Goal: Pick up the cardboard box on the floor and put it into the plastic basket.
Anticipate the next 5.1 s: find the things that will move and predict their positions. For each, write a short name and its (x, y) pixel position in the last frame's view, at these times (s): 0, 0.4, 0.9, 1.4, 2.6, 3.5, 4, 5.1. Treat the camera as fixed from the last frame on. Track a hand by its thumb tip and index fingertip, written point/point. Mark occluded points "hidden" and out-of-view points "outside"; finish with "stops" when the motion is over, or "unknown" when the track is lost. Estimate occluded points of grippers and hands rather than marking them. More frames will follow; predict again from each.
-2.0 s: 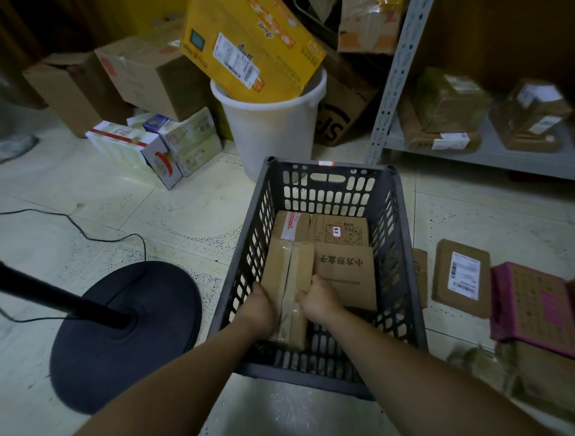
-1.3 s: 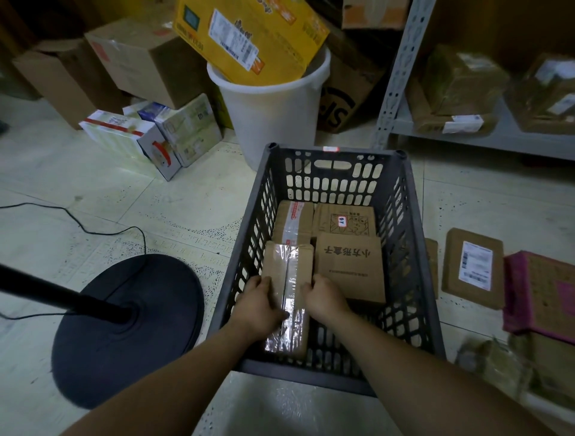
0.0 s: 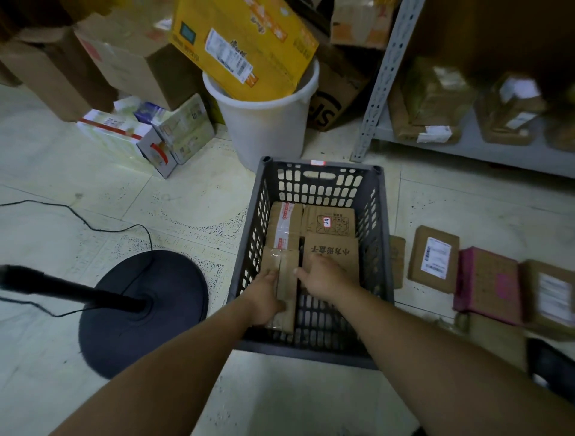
cardboard box with white label and small sticker: (549, 298) (549, 298) (549, 298) (549, 298) (562, 303) outside hidden (348, 216)
left hand: (287, 303)/(273, 265) (359, 298)/(343, 240) unknown
right hand: (294, 265)/(300, 257) (472, 228)/(455, 240) unknown

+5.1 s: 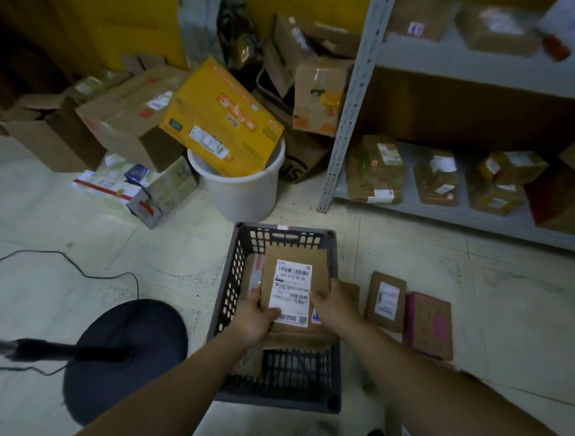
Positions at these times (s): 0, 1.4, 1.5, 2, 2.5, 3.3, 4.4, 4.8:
cardboard box with white label and small sticker: (296, 293) (275, 259) (274, 259) (272, 255) (269, 260) (264, 262) stops
left hand: (279, 310)/(273, 286) (254, 268)/(245, 256) (254, 269)/(249, 257) (256, 263)/(252, 252) (254, 270)/(254, 261) (264, 269)/(259, 255) unknown
right hand: (309, 289)/(319, 279) (292, 264)/(303, 262) (291, 264)/(301, 261) (290, 259)/(295, 256) (286, 265)/(292, 259) (298, 262)/(302, 261) unknown

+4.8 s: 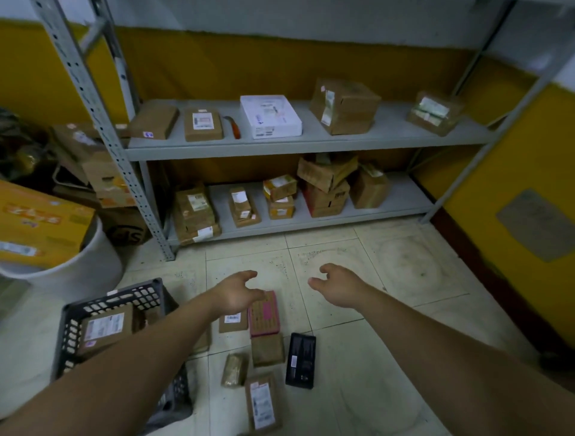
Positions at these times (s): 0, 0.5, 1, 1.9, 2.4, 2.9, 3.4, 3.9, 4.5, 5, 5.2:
pink-edged cardboard box: (264, 315) (264, 315) (262, 313) (237, 279) (151, 258) (8, 308) (43, 334) (112, 373) (105, 376) (102, 379) (100, 375)
left hand: (265, 290)/(256, 269) (250, 300)/(244, 297) (259, 320)/(252, 318) (222, 292)/(219, 283) (114, 295)/(111, 283) outside outside (78, 404)/(74, 397) (82, 401)/(75, 387) (79, 402)/(78, 397) (66, 401)/(67, 385)
right hand: (307, 276)/(322, 265) (285, 275)/(293, 270) (271, 309)/(274, 306) (244, 271)/(246, 269) (155, 254)/(160, 247) outside (21, 335)/(33, 329) (106, 376)/(110, 373) (106, 376)/(109, 375) (94, 385)/(100, 375) (87, 373)/(100, 361)

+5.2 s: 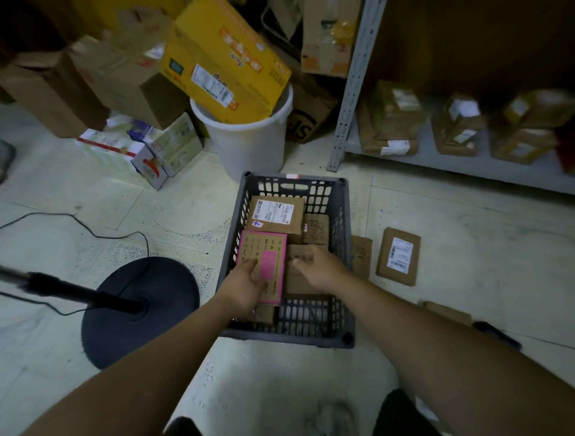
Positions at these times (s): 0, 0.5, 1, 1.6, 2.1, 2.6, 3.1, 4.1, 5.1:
small square tape-wrapped cardboard box: (447, 313) (447, 313) (447, 313) (447, 313) (447, 313) (447, 313) (445, 325) outside hidden
left hand: (264, 279)/(261, 259) outside/(469, 124) unknown
right hand: (294, 256)/(301, 248) outside unknown

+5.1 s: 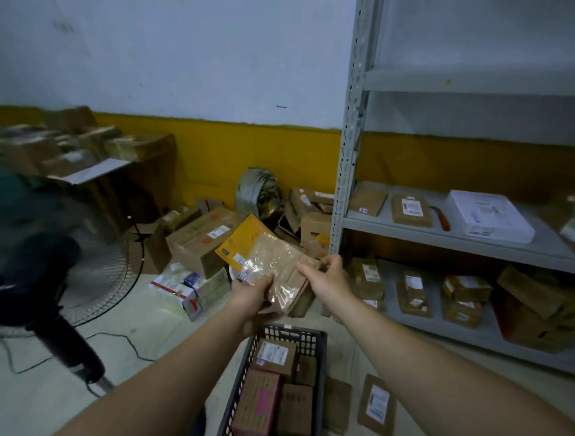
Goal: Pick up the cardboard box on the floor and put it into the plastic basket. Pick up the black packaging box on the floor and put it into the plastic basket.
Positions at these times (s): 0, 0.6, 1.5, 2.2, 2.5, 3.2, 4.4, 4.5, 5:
small square tape-wrapped cardboard box: (279, 271) (275, 278) (292, 347) (302, 351) (301, 354) (304, 355) (306, 363) stops
left hand: (273, 272)/(264, 275) (276, 276)/(262, 266) (291, 354)/(290, 348) (290, 363)/(293, 350) (290, 372)/(290, 350) (290, 373)/(290, 350) (395, 405)/(378, 373) outside/(403, 404) outside
right hand: (297, 264)/(317, 261) (281, 261)/(297, 267) (289, 341)/(307, 332) (294, 348)/(313, 333) (293, 353)/(309, 339) (295, 355)/(309, 345) (436, 395)/(452, 392) (466, 425)/(481, 421) outside

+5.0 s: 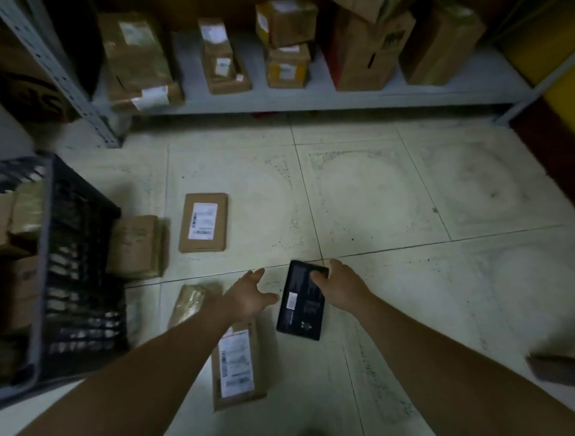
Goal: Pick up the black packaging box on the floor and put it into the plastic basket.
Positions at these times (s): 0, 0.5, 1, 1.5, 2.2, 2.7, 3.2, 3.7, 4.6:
black packaging box: (303, 299) (303, 299) (260, 236) hidden hidden hidden hidden outside outside
left hand: (280, 293)/(262, 266) (293, 316)/(295, 308) (242, 262)/(237, 237) unknown
right hand: (310, 269)/(329, 264) (302, 299)/(319, 295) (274, 236)/(291, 220) unknown

